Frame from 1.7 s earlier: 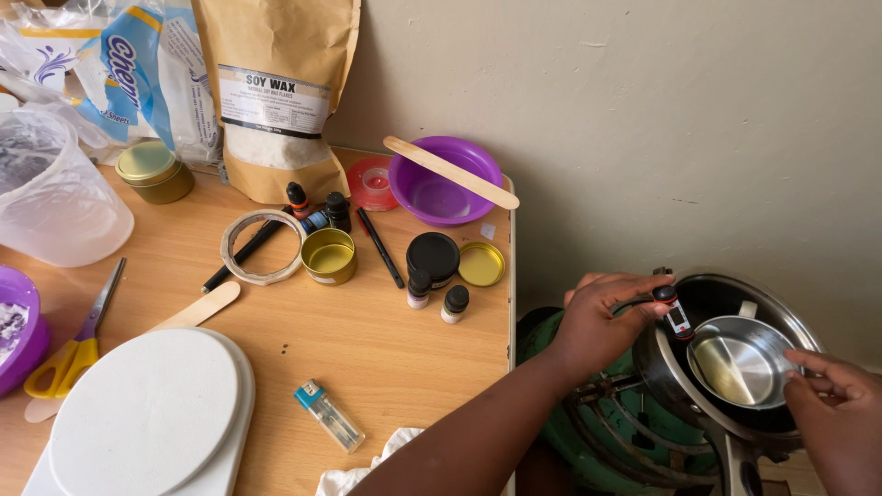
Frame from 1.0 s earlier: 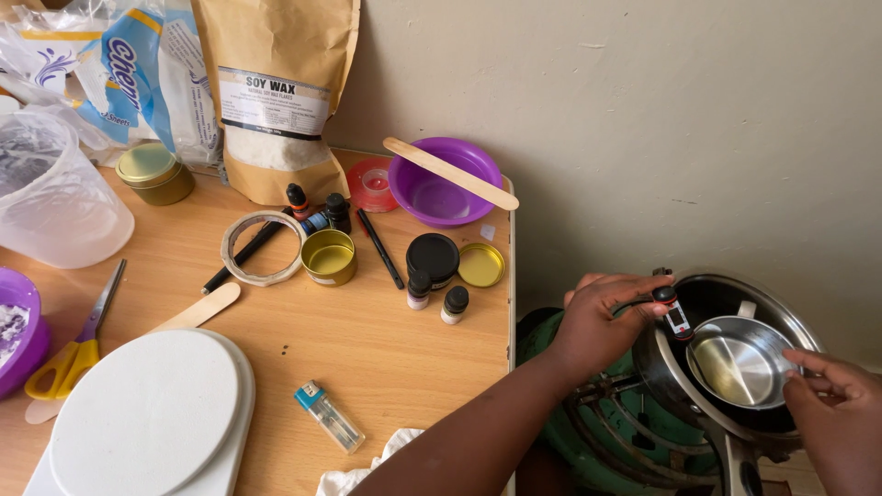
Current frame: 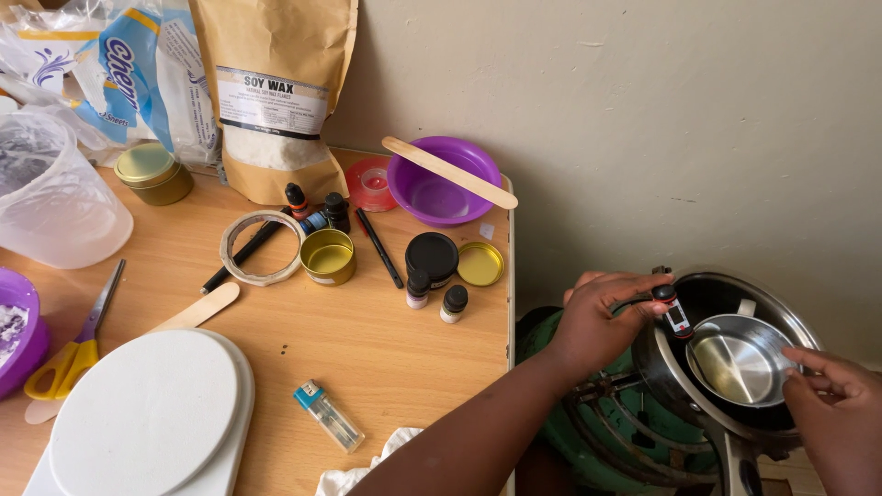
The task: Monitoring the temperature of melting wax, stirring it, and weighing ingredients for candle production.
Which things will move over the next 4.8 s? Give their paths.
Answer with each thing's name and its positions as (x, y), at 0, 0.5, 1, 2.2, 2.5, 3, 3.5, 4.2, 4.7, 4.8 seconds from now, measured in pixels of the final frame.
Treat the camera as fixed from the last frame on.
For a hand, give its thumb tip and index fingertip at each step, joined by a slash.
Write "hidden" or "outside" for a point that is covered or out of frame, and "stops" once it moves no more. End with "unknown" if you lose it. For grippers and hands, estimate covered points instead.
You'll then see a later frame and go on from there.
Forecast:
digital probe thermometer: (675, 316) (675, 316) (675, 315) (677, 314) (677, 313) (677, 314) (677, 313) (677, 309) (670, 271) (662, 264)
steel mug: (740, 360) (742, 361) (743, 361) (744, 359) (747, 357) (748, 359) (748, 360) (750, 355) (772, 340) (783, 340)
left hand: (658, 305)/(668, 281) (658, 305)/(668, 281) (658, 305)/(667, 279) (657, 304)/(668, 279) (657, 304)/(667, 280) (658, 304)/(667, 280) (658, 304)/(668, 280) (660, 301)/(665, 274) (651, 263)/(647, 246) (643, 257)/(641, 244)
right hand: (790, 375)/(786, 346) (790, 376)/(787, 348) (790, 375)/(787, 348) (790, 368)/(788, 346) (793, 371)/(788, 348) (795, 372)/(790, 349) (789, 372)/(788, 344) (801, 369)/(792, 344) (834, 352)/(823, 327) (849, 358)/(835, 325)

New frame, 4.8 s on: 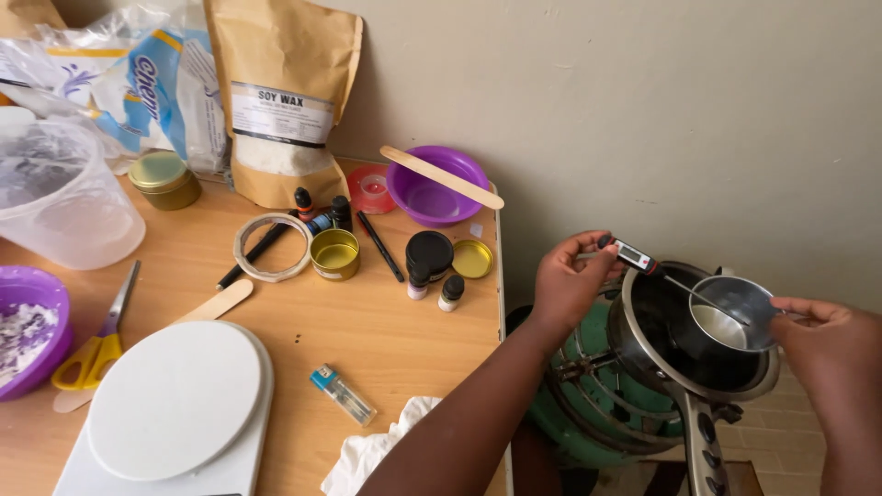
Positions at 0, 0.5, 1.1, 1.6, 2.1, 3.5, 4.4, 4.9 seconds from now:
digital probe thermometer: (631, 255) (547, 211) (548, 248) (361, 250) hidden (323, 300) stops
steel mug: (732, 316) (759, 326) (747, 325) (738, 316) (725, 292) outside outside (432, 428)
crumpled white tissue: (375, 449) (375, 449) (375, 449) (375, 449) (375, 449) (375, 449) outside (436, 371)
left hand: (614, 247)/(612, 237) (528, 227)/(530, 228) (532, 262)/(519, 256) (334, 242)/(346, 224) (304, 275)/(306, 272) unknown
right hand: (783, 327)/(771, 300) (820, 325)/(814, 302) (802, 325)/(802, 304) (787, 307)/(788, 293) (788, 283)/(789, 261) (407, 489)/(394, 474) (416, 491)/(408, 490) (485, 423)/(493, 390)

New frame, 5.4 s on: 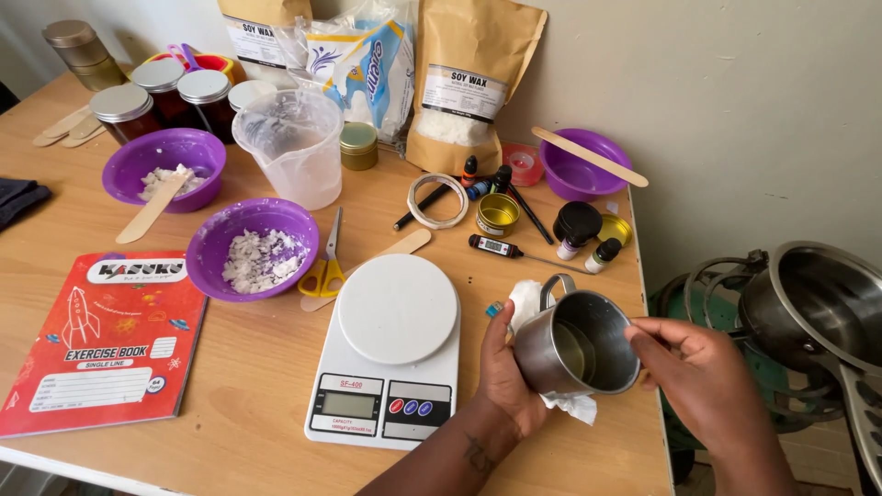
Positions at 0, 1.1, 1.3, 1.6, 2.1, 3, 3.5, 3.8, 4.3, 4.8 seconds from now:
steel mug: (576, 343) (585, 330) (581, 326) (577, 326) (570, 313) (607, 327) (650, 343) (582, 383) (562, 390) (561, 390)
crumpled white tissue: (535, 338) (536, 348) (521, 324) (513, 319) (558, 378) (521, 327) (468, 248) (469, 228) (403, 242) (403, 242)
left hand: (510, 302)/(553, 308) (468, 294)/(561, 290) (457, 296)/(539, 282) (448, 298)/(532, 276) (470, 302)/(569, 295) (463, 287)/(548, 276) (467, 192)/(482, 233) (481, 239)/(447, 225) (501, 220)/(498, 209) (514, 224)/(499, 194)
right hand: (631, 332)/(621, 325) (665, 315)/(627, 321) (662, 338)/(637, 323) (655, 367)/(638, 349) (637, 373)/(615, 377) (694, 383)/(685, 401) (728, 409)/(721, 422) (657, 435)/(645, 447) (633, 433)/(626, 445) (639, 426)/(610, 428)

